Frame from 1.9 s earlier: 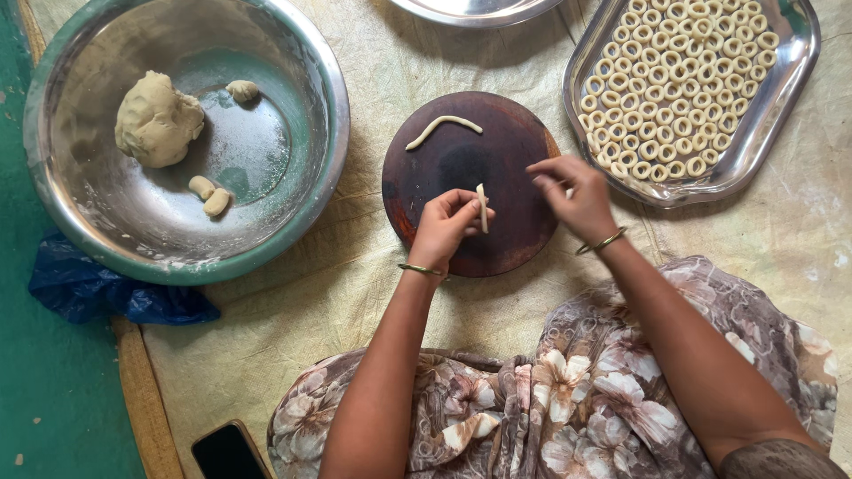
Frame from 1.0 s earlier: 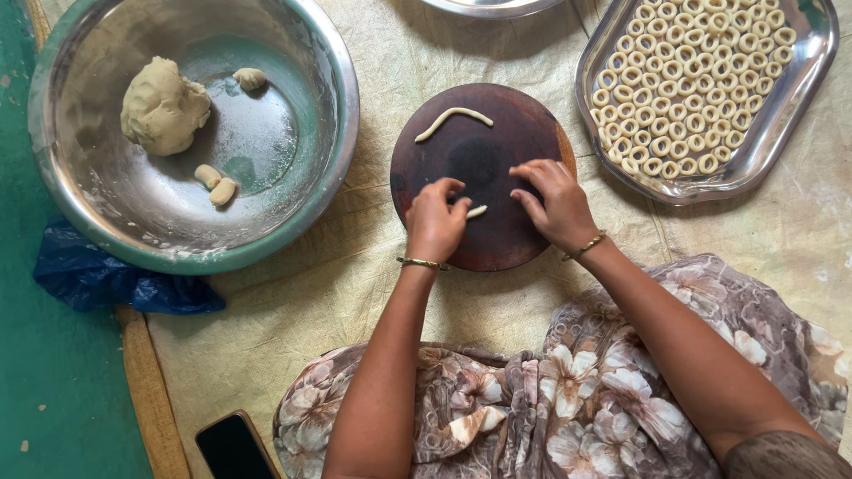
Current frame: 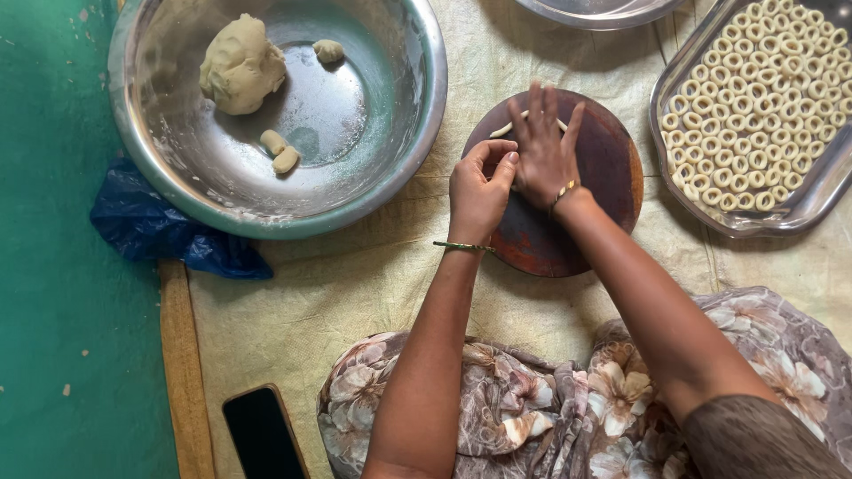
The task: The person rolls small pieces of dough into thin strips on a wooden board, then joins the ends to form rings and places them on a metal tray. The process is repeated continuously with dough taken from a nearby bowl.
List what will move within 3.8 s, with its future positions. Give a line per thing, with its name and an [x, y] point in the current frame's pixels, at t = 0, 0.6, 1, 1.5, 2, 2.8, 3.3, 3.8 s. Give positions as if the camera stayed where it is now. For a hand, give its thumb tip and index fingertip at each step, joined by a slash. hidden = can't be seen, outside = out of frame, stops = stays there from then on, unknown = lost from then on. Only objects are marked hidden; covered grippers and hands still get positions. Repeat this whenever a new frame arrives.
short dough strip: hidden [537, 247] [527, 175] [543, 211] [535, 178] [551, 222] [576, 206] [600, 205]
left hand: [514, 155]/[514, 150] [510, 155]/[510, 150] [514, 154]/[514, 149] [514, 153]/[515, 148] [519, 158]/[519, 152] [540, 227]/[541, 207] [557, 208]/[555, 200] [575, 192]/[580, 185]
right hand: [505, 147]/[512, 97] [500, 273]/[516, 213] [512, 130]/[544, 77] [503, 285]/[514, 224] [524, 217]/[550, 162] [562, 233]/[566, 209] [595, 212]/[594, 201] [627, 211]/[621, 197]

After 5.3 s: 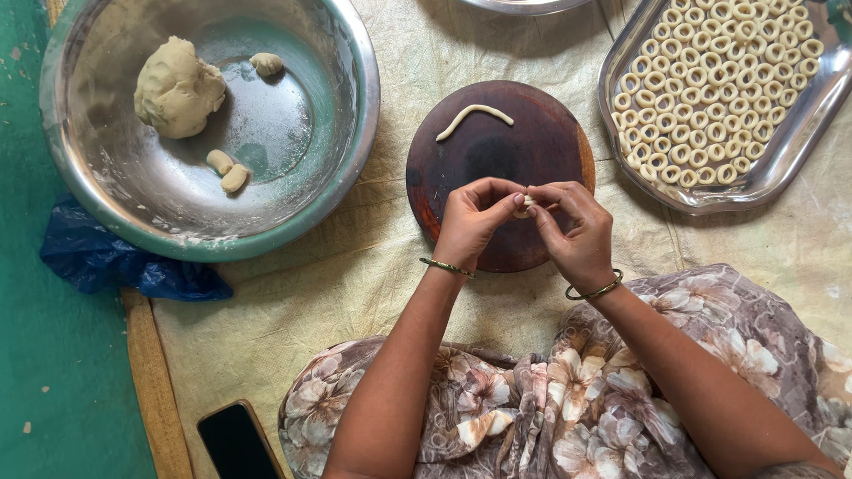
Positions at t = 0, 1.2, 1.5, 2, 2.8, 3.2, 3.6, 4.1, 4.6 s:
short dough strip: [524, 206] [523, 206] [521, 203] [506, 192] [496, 192] [495, 188] [499, 192] [508, 187] [517, 208]
left hand: [521, 196]/[524, 193] [512, 199]/[518, 201] [516, 208]/[519, 205] [508, 195]/[510, 192] [485, 177]/[499, 183] [486, 175]/[501, 181] [489, 178]/[509, 181] [500, 182]/[510, 187] [514, 193]/[532, 192]
right hand: [531, 206]/[531, 193] [536, 208]/[534, 189] [538, 206]/[539, 183] [523, 216]/[529, 192] [519, 222]/[523, 197] [518, 223]/[522, 198] [516, 224]/[522, 198] [521, 217]/[524, 196] [545, 196]/[541, 184]

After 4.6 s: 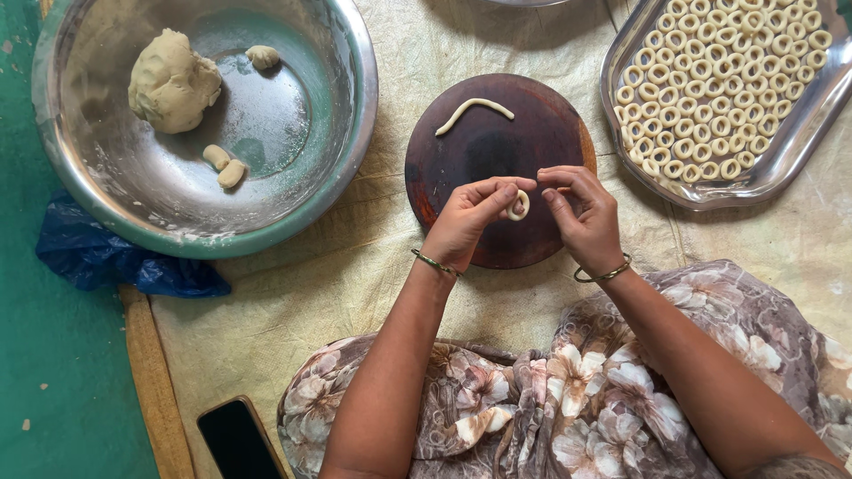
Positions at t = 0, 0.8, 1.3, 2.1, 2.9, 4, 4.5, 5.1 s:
short dough strip: [516, 204] [519, 204] [531, 190] [526, 213] [525, 214] [617, 161] [673, 182] [662, 179]
left hand: [513, 188]/[531, 187] [509, 181]/[526, 206] [532, 198]/[527, 192] [529, 208]/[524, 210] [523, 204]/[524, 209] [521, 212]/[510, 193] stops
right hand: [545, 191]/[540, 179] [535, 209]/[530, 189] [539, 196]/[537, 191] [534, 208]/[527, 204] [534, 206]/[531, 196] [622, 157]/[626, 153] [673, 174]/[679, 173] [669, 177]/[671, 173]

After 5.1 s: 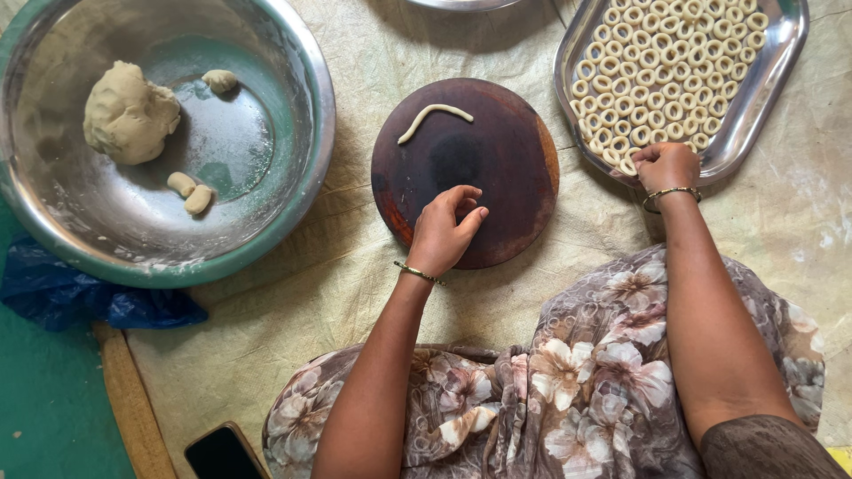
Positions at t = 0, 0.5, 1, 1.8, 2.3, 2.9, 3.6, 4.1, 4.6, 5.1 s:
long dough strip: [433, 108] [433, 108] [415, 110] [452, 165] [419, 184] [437, 181] [449, 223] [443, 154] [437, 215] [440, 170]
left hand: [484, 210]/[477, 195] [445, 181]/[442, 172] [412, 169]/[411, 163] [386, 163]/[386, 156] [381, 158]/[382, 150] [373, 154]/[374, 148] [374, 158]/[369, 149] [380, 157]/[379, 149] stops
right hand: [634, 164]/[636, 159] [623, 126]/[623, 120] [441, 117]/[448, 98] [473, 164]/[479, 153] [425, 181]/[419, 164] [383, 153]/[379, 105] [404, 269]/[407, 205] [360, 137]/[361, 76] [397, 255]/[396, 183] [394, 146]/[392, 84]

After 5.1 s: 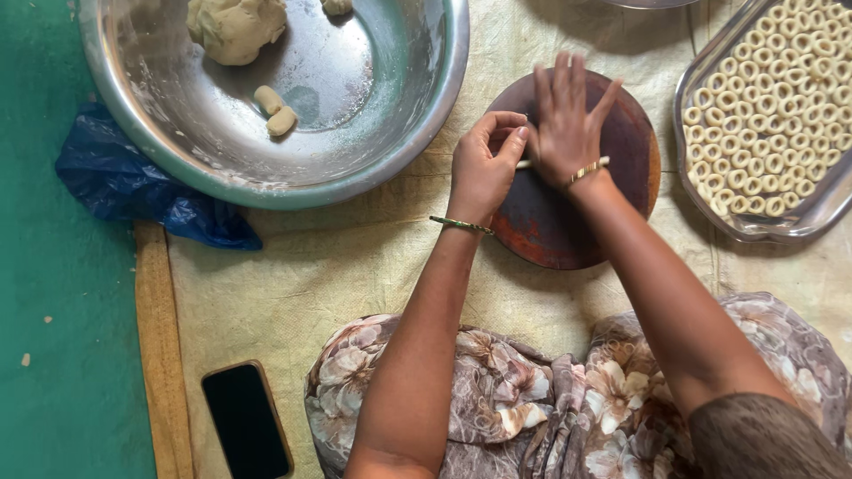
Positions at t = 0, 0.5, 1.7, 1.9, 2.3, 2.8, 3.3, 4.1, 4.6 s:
long dough strip: [559, 162] [550, 171] [592, 152] [595, 172] [620, 173] [631, 155] [638, 173] [643, 176] [646, 182]
left hand: [525, 131]/[525, 122] [526, 131]/[527, 124] [582, 181]/[588, 139] [570, 174]/[574, 173] [599, 184]/[589, 183] [606, 163]/[615, 168] [618, 171]/[611, 181] [633, 176]/[634, 178] [630, 178]/[632, 179]
right hand: [516, 123]/[544, 60] [559, 160]/[586, 106] [620, 170]/[626, 145] [619, 174]/[627, 168] [658, 165]/[664, 158] [666, 183]/[675, 169] [663, 188]/[691, 177] [644, 189]/[661, 186] [668, 191]/[667, 184]

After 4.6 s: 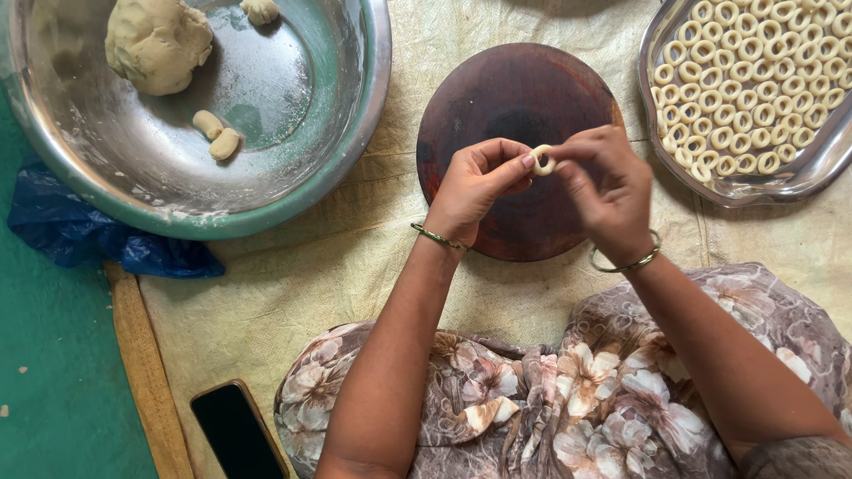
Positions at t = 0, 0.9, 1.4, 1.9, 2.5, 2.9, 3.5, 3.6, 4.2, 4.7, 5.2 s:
long dough strip: [542, 160] [542, 172] [543, 176] [544, 181] [544, 189] [552, 163] [553, 154] [556, 149] [545, 146] stops
small dough scrap: hidden hidden hidden hidden hidden [518, 147] [468, 135] stops
left hand: [529, 158]/[535, 157] [533, 171]/[536, 176] [536, 181]/[533, 181] [533, 182]/[533, 183] [534, 187]/[534, 191] [517, 154]/[513, 158] [518, 148]/[505, 160] [528, 154]/[514, 158] [531, 143]/[536, 126] [530, 143]/[532, 130] [537, 148]/[541, 137]
right hand: [558, 165]/[555, 158] [540, 182]/[534, 161] [544, 187]/[539, 168] [547, 187]/[541, 172] [549, 197]/[546, 185] [556, 168]/[554, 151] [576, 141]/[575, 126] [581, 136]/[580, 122] [569, 145]/[570, 127] [552, 162]/[559, 143] [552, 154]/[566, 138]

